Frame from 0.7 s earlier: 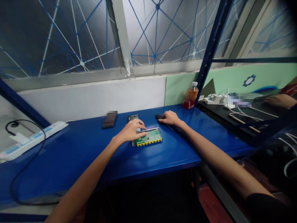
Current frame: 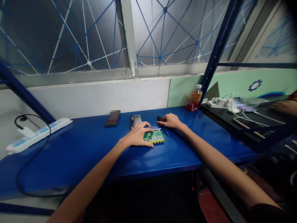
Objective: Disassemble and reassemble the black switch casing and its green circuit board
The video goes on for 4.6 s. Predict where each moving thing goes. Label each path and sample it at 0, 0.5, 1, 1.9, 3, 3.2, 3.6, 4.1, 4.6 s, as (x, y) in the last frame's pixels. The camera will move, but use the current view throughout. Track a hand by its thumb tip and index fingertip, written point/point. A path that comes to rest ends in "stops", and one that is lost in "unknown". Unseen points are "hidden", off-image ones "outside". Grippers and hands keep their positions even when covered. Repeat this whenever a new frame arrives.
green circuit board with yellow ports: (153, 137) (150, 128) (145, 124) (145, 118) (145, 116) (146, 115) (145, 115) (146, 117) (146, 121)
left hand: (154, 147)/(154, 133) (149, 135)/(150, 123) (144, 129)/(145, 119) (139, 125)/(138, 112) (137, 122)/(135, 111) (137, 120)/(135, 113) (138, 116)/(138, 113) (136, 114)/(134, 125) (138, 115)/(134, 128)
right hand: (157, 122)/(165, 124) (159, 116)/(166, 121) (151, 131)/(151, 114) (153, 124)/(154, 112) (153, 122)/(154, 111) (153, 120)/(154, 112) (155, 114)/(155, 114) (157, 111)/(161, 120) (156, 111)/(162, 121)

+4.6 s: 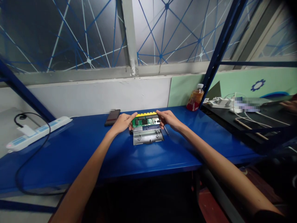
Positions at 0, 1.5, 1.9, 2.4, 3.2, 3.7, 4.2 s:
green circuit board with yellow ports: (146, 120) (146, 120) (146, 116) (148, 128) (150, 136) stops
left hand: (138, 115)/(134, 127) (137, 115)/(132, 127) (136, 114)/(137, 119) (139, 137)/(141, 126) (143, 147)/(145, 132) (144, 148)/(146, 133) (145, 146)/(148, 131)
right hand: (156, 111)/(162, 121) (156, 110)/(161, 120) (157, 110)/(158, 119) (157, 131)/(154, 122) (161, 143)/(159, 131) stops

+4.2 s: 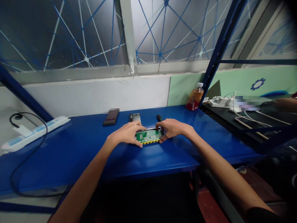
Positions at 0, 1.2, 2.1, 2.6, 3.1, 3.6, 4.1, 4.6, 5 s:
green and black screwdriver: (160, 120) (161, 121) (164, 109) (163, 110) (160, 111) (159, 111) (159, 110) (165, 110) (161, 114)
left hand: (144, 147)/(147, 130) (150, 145)/(151, 133) (153, 137)/(152, 131) (150, 129)/(151, 131) (150, 130)/(150, 128) (149, 128)/(149, 129) (149, 127)/(148, 128) (151, 127)/(151, 128) (151, 129)/(152, 131)
right hand: (161, 143)/(158, 131) (157, 119)/(161, 119) (165, 106)/(167, 105) (164, 107)/(165, 107) (162, 106)/(165, 107) (161, 106)/(164, 107) (161, 105)/(163, 107) (166, 106)/(166, 105) (161, 111)/(161, 108)

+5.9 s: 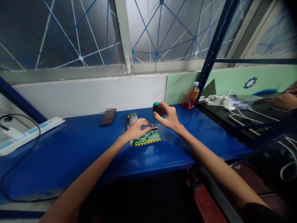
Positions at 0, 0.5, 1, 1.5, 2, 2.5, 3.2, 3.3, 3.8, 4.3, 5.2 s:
left hand: (152, 128)/(153, 129) (156, 125)/(157, 125) (156, 126)/(159, 127) (155, 127)/(156, 125) stops
right hand: (155, 114)/(156, 109) (152, 115)/(155, 107) (154, 117)/(153, 105) (151, 117)/(153, 104) (153, 118)/(151, 105) (152, 116)/(153, 104) (151, 117)/(152, 105) (151, 117)/(152, 105) (152, 116)/(152, 104) (154, 118)/(151, 105) (151, 117)/(151, 106)

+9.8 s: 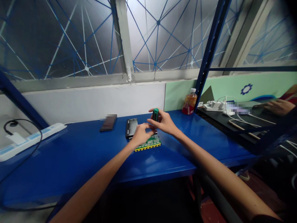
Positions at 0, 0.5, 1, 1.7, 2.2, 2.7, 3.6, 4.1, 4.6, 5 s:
green and black screwdriver: (155, 120) (153, 119) (153, 119) (152, 119) (152, 119) (154, 117) (154, 119) (158, 113) (158, 112) (159, 111)
left hand: (156, 131)/(157, 130) (153, 130)/(156, 130) (154, 130)/(155, 129) (152, 130)/(155, 131) (151, 130)/(156, 131) (154, 130)/(157, 128) (152, 128)/(155, 126) stops
right hand: (149, 121)/(149, 113) (150, 121)/(149, 113) (151, 122)/(149, 114) (149, 122)/(150, 115) (150, 121)/(150, 114) (151, 119)/(152, 113) (151, 119)/(153, 114) (154, 114)/(157, 111) (156, 110)/(160, 108) (157, 110)/(161, 108)

